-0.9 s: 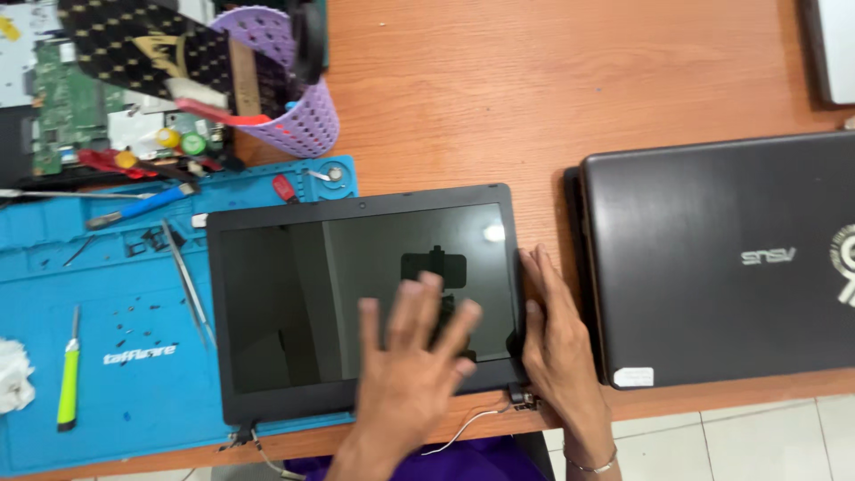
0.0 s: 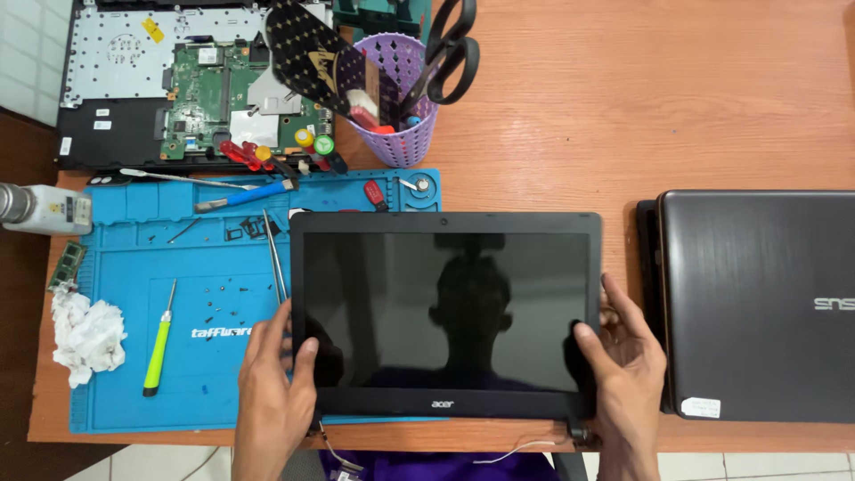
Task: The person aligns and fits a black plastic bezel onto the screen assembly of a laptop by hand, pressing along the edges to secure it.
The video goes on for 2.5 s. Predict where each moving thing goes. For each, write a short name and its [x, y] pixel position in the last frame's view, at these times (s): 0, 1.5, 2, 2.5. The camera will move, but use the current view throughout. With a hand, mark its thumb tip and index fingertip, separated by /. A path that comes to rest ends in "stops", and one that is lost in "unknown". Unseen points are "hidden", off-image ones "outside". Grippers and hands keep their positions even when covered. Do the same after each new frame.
Acer laptop screen assembly with black bezel: [445, 315] [437, 313] [430, 318] [419, 296]
left hand: [311, 339]/[290, 301] [303, 323]/[290, 291] [303, 327]/[286, 302] [300, 342]/[295, 317]
right hand: [577, 327]/[610, 276] [563, 296]/[586, 259] [549, 303]/[576, 258] [368, 329]/[364, 270]

